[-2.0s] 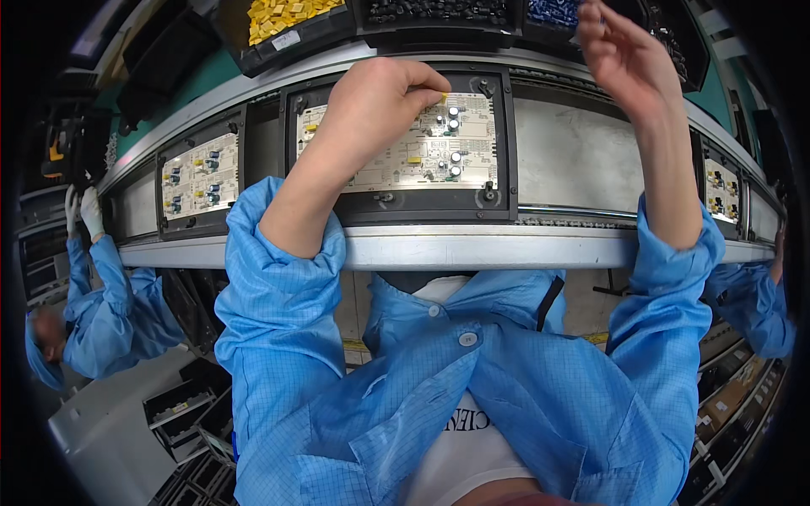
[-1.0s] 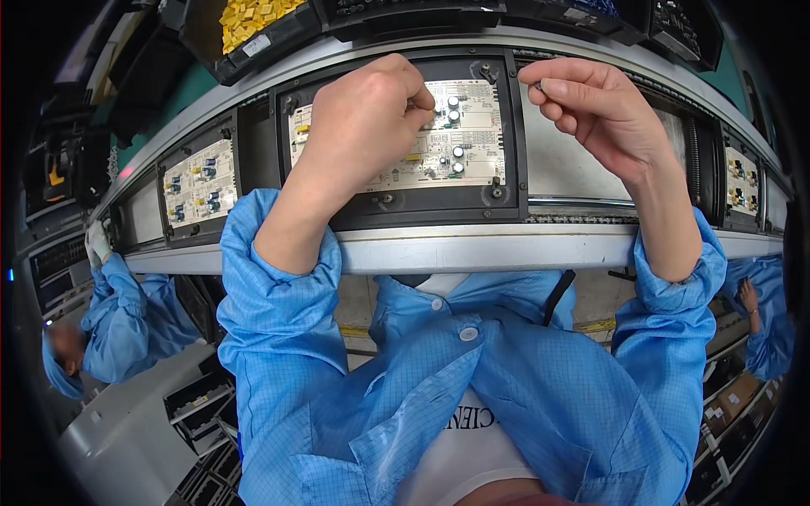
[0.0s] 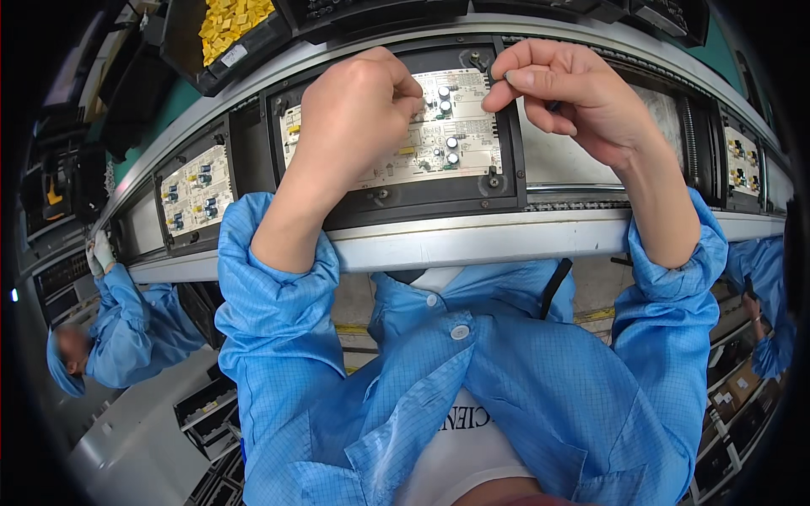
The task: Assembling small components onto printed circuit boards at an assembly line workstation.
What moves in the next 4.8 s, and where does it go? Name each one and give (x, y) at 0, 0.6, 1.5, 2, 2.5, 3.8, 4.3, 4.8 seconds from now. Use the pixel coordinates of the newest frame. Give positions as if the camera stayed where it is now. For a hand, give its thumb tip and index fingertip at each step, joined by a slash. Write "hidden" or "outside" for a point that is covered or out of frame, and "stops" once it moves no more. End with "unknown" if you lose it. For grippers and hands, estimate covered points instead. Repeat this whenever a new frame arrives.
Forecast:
yellow box capacitor: hidden hidden (318, 40) (316, 42) (328, 54) (432, 153) (429, 156) (426, 158)
small blue capacitor: (506, 76) (494, 85) (498, 86) (470, 85) (470, 83) hidden hidden hidden
left hand: (409, 99)/(409, 96) (410, 103)/(412, 98) (304, 33)/(310, 15) (312, 39)/(333, 13) (332, 48)/(346, 34) (422, 151)/(421, 143) (413, 160)/(414, 155) (222, 27)/(223, 13)
right hand: (514, 70)/(498, 73) (500, 81)/(486, 79) (506, 88)/(502, 78) (483, 83)/(480, 69) (481, 82)/(482, 68) (501, 7)/(492, 26) (493, 20)/(469, 20) (531, 19)/(513, 19)

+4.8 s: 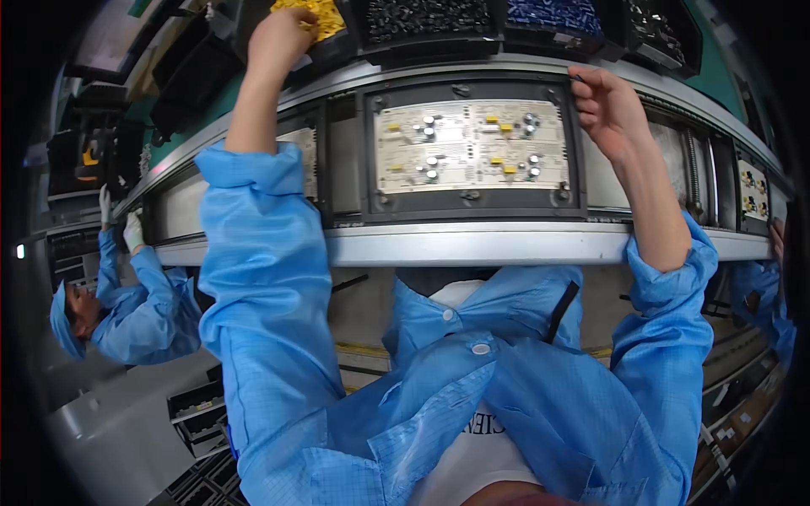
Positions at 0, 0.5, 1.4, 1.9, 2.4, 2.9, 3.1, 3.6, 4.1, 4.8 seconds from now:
yellow box capacitor: hidden hidden (346, 57) (352, 65) (350, 68) (348, 71) (351, 69) (400, 110) (404, 132) (403, 135)
small blue capacitor: (576, 77) (567, 80) (547, 139) (546, 159) stops
left hand: (310, 29)/(309, 17) outside (323, 53)/(342, 42) (341, 51)/(350, 35) (337, 54)/(350, 37) (341, 58)/(352, 42) (332, 67)/(350, 54) (405, 113)/(411, 97) (402, 127)/(402, 118) (397, 126)/(399, 115)
right hand: (581, 70)/(566, 68) (574, 78)/(560, 69) (558, 135)/(553, 130) (554, 156)/(563, 152) (555, 154)/(563, 150) (555, 163)/(559, 155) (554, 149)/(556, 141) (513, 3)/outside outside (487, 81)/(479, 79)

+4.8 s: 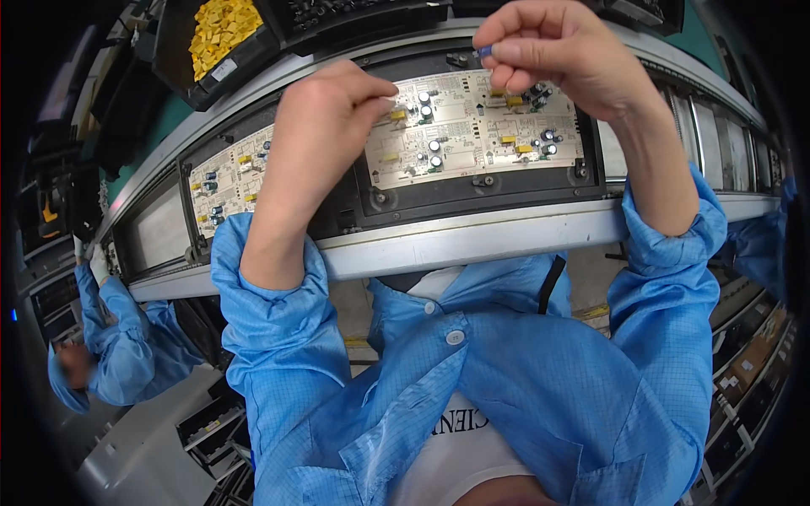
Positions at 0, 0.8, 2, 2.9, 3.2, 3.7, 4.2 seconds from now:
yellow box capacitor: hidden (306, 66) (423, 147) (416, 160) stops
yellow box capacitor: hidden hidden hidden (333, 123) (311, 99) (312, 84) (231, 60)
small blue capacitor: (485, 52) (437, 101) (446, 95) stops
small blue capacitor: hidden hidden hidden (497, 106) (490, 122) (480, 137) (475, 140)
left hand: (386, 104)/(388, 91) (332, 46)/(352, 26) (419, 148)/(416, 139) (376, 119)/(390, 102) (338, 96)/(354, 68) (318, 89)/(328, 50) (216, 60)/(229, 44)
right hand: (497, 47)/(484, 46) (463, 94)/(463, 83) outside (505, 105)/(490, 91) (494, 124)/(491, 115) (491, 134)/(491, 123) (532, 76)/(535, 73)

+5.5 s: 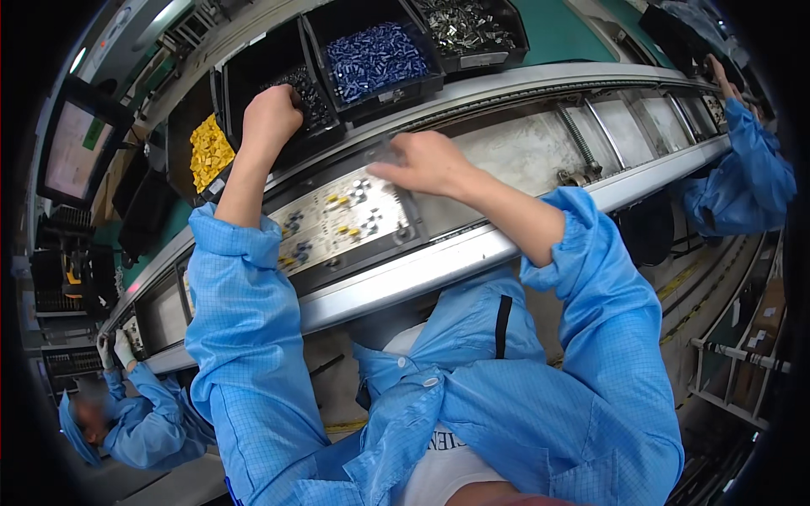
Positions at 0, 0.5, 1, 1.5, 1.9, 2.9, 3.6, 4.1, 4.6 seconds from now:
small black capacitor: hidden (300, 81) (295, 107) (321, 149) (339, 177) hidden (337, 187) stops
left hand: (292, 112)/(292, 101) (288, 71)/(292, 69) (281, 107)/(293, 100) (340, 168)/(347, 154) (344, 180)/(346, 172) (355, 177)/(355, 171) (337, 156)/(347, 148) (318, 137)/(326, 140) (324, 148)/(334, 138)
right hand: (372, 173)/(400, 155) (393, 133)/(401, 136) (477, 24)/(475, 24) (472, 27)/(471, 27) (474, 2)/(472, 3) (462, 21)/(457, 17) (406, 162)/(417, 163) (415, 162)/(425, 151) (412, 155)/(429, 145)

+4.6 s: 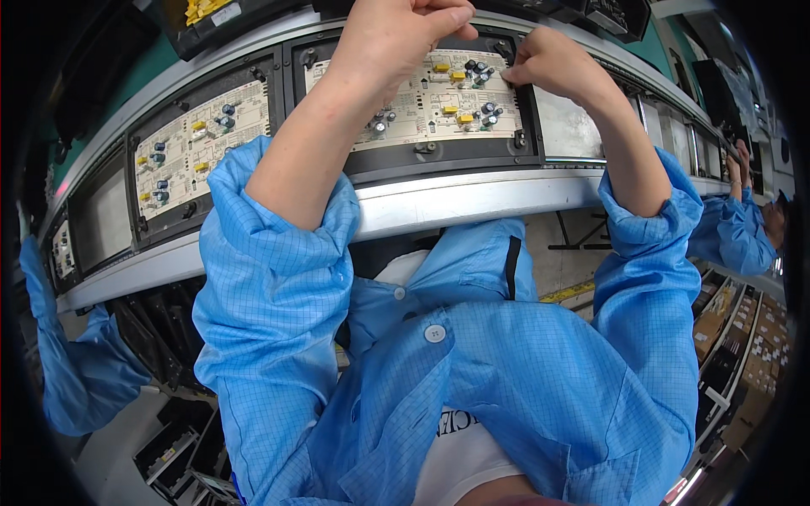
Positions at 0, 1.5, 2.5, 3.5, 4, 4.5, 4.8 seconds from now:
small metal terminal: hidden (554, 62) (526, 124) hidden hidden hidden hidden
left hand: (467, 16)/(474, 14) (467, 101)/(479, 99) (412, 10)/outside (372, 0)/(379, 6) (360, 59)/(366, 49) (363, 64)/(365, 54) (363, 65)/(367, 57)
right hand: (509, 72)/(524, 71) (568, 62)/(558, 59) (535, 118)/(544, 121) outside outside unknown

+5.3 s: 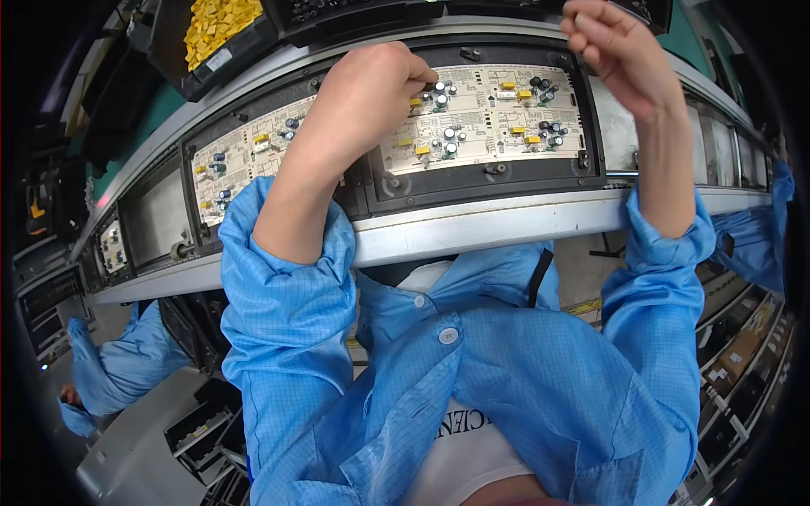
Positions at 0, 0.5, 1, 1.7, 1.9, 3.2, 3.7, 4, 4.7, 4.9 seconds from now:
black pallet with circuit board panel: (482, 111) (482, 111) (482, 111) (482, 111) (482, 111) (482, 111) (482, 111) (482, 111) (574, 110) (647, 121)
small black capacitor: hidden hidden hidden (441, 94) (443, 121) (440, 130) (440, 130) (440, 130) hidden hidden
small metal terminal: (568, 16) (504, 87) (504, 87) hidden hidden hidden hidden hidden hidden hidden
left hand: (421, 79)/(427, 70) (411, 22)/(422, 10) (417, 1)/(425, 19) (447, 90)/(457, 81) (435, 114)/(445, 108) (407, 72)/(409, 60) (404, 79)/(399, 75) (399, 76)/(394, 74) (326, 59)/(325, 52) (334, 58)/(332, 53)
right hand: (587, 16)/(574, 13) (508, 85)/(521, 86) (509, 83)/(523, 81) (568, 32)/(547, 17) (577, 35)/(549, 17) (521, 130)/(529, 131) (527, 131)/(541, 131) (522, 127)/(547, 129) (565, 178)/(569, 165) (644, 179)/(643, 166)

